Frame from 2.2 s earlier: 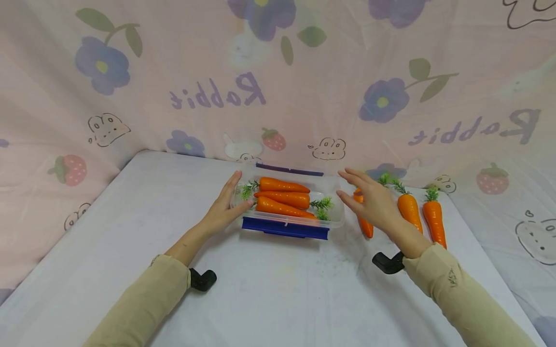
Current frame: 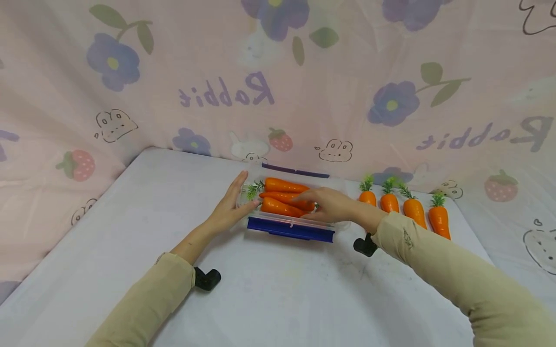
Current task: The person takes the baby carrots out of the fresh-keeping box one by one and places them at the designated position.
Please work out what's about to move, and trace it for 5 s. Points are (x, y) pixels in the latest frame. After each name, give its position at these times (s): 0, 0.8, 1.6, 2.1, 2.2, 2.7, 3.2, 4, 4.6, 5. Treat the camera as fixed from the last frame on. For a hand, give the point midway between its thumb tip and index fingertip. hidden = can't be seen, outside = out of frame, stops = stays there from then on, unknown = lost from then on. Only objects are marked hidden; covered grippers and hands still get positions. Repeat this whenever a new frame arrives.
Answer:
orange toy carrot with green leaves: (283, 208) (280, 208) (281, 210) (283, 209) (284, 210) (287, 207) (289, 201) (292, 190) (305, 187) (317, 184)
right hand: (298, 211) (293, 217) (293, 218) (288, 209) (289, 210) (291, 211) (296, 207) (300, 198) (311, 193) (322, 190)

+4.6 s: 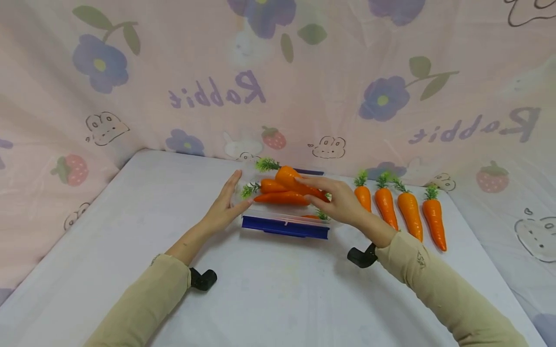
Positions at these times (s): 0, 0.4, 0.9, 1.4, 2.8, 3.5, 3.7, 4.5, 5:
orange toy carrot with green leaves: (299, 184) (313, 180) (333, 179) (348, 181) (366, 201) (357, 208) (356, 208) (349, 205) (349, 205)
right hand: (304, 190) (316, 187) (332, 183) (344, 182) (359, 197) (352, 205) (351, 206) (359, 192) (360, 180)

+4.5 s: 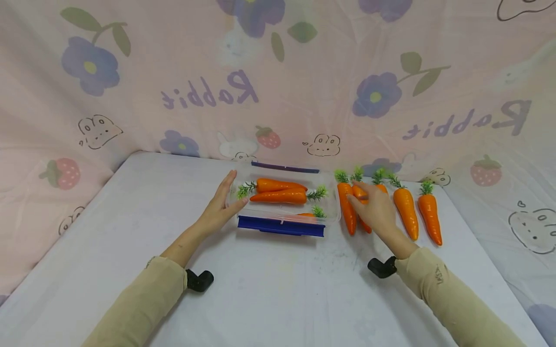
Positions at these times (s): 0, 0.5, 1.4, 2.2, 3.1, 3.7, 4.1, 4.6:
right hand: (354, 189) (355, 177) (324, 167) (300, 185) (292, 198) (290, 202) (292, 198) (295, 189)

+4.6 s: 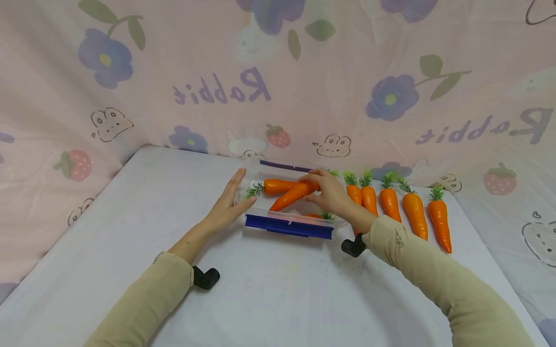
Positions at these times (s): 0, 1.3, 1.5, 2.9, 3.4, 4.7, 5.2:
orange toy carrot with green leaves: (296, 194) (323, 180) (327, 181) (368, 201) (376, 214) (373, 256) (373, 267)
right hand: (304, 190) (334, 175) (339, 176) (383, 197) (390, 210) (378, 246) (369, 254)

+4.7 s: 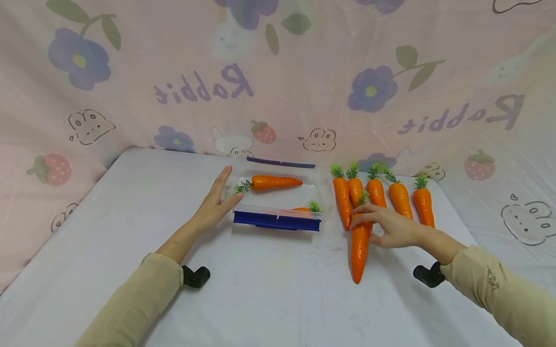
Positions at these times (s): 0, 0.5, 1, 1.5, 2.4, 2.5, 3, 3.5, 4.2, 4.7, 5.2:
right hand: (365, 235) (357, 244) (359, 234) (362, 211) (316, 186) (312, 187) (299, 196) (296, 204) (286, 198) (278, 188) (264, 183)

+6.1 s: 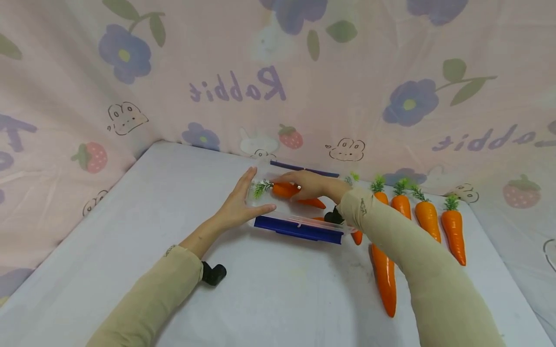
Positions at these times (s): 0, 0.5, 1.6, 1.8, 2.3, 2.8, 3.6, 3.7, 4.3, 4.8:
orange toy carrot with green leaves: (295, 194) (298, 190) (308, 183) (313, 182) (328, 183) (343, 187) (368, 195) (369, 197) (385, 213) (396, 226)
right hand: (283, 191) (286, 189) (295, 182) (300, 180) (316, 177) (332, 178) (359, 185) (361, 186) (381, 199) (394, 213)

